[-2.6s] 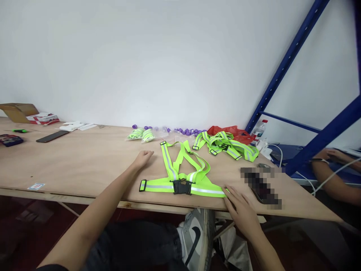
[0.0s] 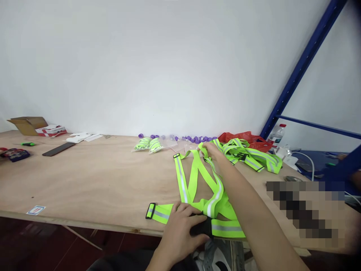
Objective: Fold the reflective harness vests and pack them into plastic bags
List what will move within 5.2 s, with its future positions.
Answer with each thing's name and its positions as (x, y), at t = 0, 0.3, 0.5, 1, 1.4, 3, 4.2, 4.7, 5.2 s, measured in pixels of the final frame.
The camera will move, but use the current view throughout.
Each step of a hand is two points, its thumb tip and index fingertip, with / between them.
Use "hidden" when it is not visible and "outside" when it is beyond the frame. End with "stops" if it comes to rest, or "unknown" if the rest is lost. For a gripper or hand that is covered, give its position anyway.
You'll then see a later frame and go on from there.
neon green reflective harness vest: (202, 200) (202, 200) (203, 200) (202, 200) (202, 201) (201, 200) (193, 201) stops
left hand: (211, 242)/(210, 219) (211, 243)/(210, 219) (211, 242)/(210, 218) (211, 241)/(210, 218) (211, 241)/(209, 218) (210, 241)/(210, 219) (180, 151)/(174, 149) (190, 141)/(187, 141) (189, 156)/(185, 147)
right hand: (200, 147)/(199, 147) (196, 149)/(197, 147) (202, 155)/(197, 147) (205, 147)/(206, 150) (202, 156)/(205, 156) unknown

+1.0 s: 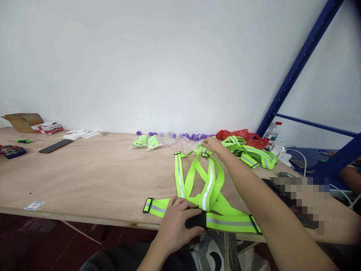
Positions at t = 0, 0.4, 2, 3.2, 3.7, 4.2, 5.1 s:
neon green reflective harness vest: (199, 196) (199, 196) (198, 195) (190, 197) (192, 194) (189, 195) (199, 193)
left hand: (205, 233)/(205, 212) (205, 233)/(205, 212) (205, 233)/(205, 212) (177, 148)/(172, 146) (188, 138)/(185, 138) (186, 153)/(183, 144) (151, 207)/(154, 191)
right hand: (203, 144)/(203, 148) (199, 153)/(202, 153) unknown

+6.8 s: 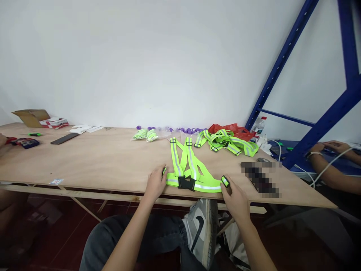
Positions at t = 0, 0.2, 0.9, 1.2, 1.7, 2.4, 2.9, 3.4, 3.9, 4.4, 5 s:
left hand: (166, 171)/(166, 165) (165, 167)/(167, 167) (160, 160)/(164, 160) (148, 168)/(157, 163) (152, 163)/(155, 170) (167, 173)/(163, 175) (165, 172)/(160, 172) (164, 169)/(165, 168) (163, 177)/(157, 163) (198, 202)/(199, 185) (195, 203)/(197, 186)
right hand: (222, 183)/(225, 175) (224, 181)/(224, 176) (222, 180)/(221, 171) (224, 178)/(224, 176) (230, 175)/(228, 172) (232, 176)/(233, 176) (232, 177)/(237, 179) (233, 180)/(232, 175) (233, 180)/(234, 183) (235, 183)/(237, 180) (196, 165)/(199, 168)

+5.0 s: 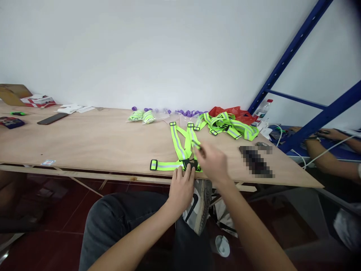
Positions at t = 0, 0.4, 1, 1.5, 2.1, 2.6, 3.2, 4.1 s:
left hand: (193, 184)/(195, 168) (194, 185)/(196, 170) (193, 188)/(194, 172) (192, 188)/(195, 173) (185, 183)/(190, 177) (181, 173)/(185, 168) (184, 172)/(187, 167) (154, 163)/(151, 150)
right hand: (196, 148)/(199, 151) (169, 164)/(171, 164) (198, 168)/(195, 164) (203, 167)/(192, 160) (206, 167)/(197, 161) (206, 168)/(199, 163) (200, 177)/(204, 165) (186, 185)/(183, 164)

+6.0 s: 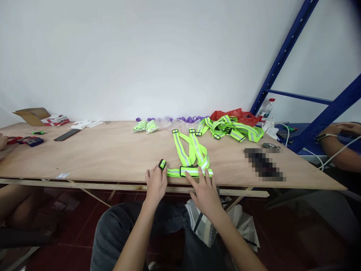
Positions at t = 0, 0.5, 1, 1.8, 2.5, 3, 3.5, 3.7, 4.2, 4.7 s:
left hand: (165, 168)/(166, 163) (188, 158)/(190, 158) (210, 172)/(213, 167) (209, 182)/(212, 168) (197, 184)/(202, 168) (183, 183)/(196, 168) (191, 182)/(193, 170) (183, 176)/(185, 168) (172, 166)/(171, 166) (164, 161)/(164, 161)
right hand: (191, 189)/(185, 171) (192, 188)/(188, 172) (193, 189)/(192, 175) (203, 171)/(201, 161) (206, 169)/(200, 165) (206, 170)/(201, 165) (205, 171)/(199, 166) (204, 171)/(199, 166) stops

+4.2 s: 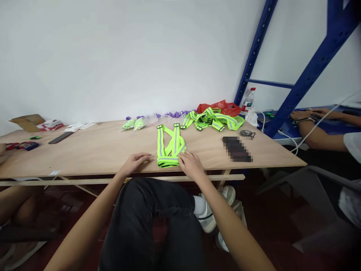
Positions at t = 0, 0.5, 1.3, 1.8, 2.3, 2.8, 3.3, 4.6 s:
left hand: (149, 156)/(152, 157) (143, 152)/(145, 153) (155, 168)/(159, 158) (158, 174)/(159, 162) (158, 174)/(159, 163) (159, 174)/(158, 164) (159, 172)/(158, 165) (160, 155)/(161, 159)
right hand: (179, 159)/(176, 157) (178, 160)/(176, 157) (176, 160)/(171, 158) (171, 167)/(168, 158) (169, 173)/(169, 158) (169, 173)/(168, 160) (168, 171)/(168, 160) (171, 155)/(172, 158)

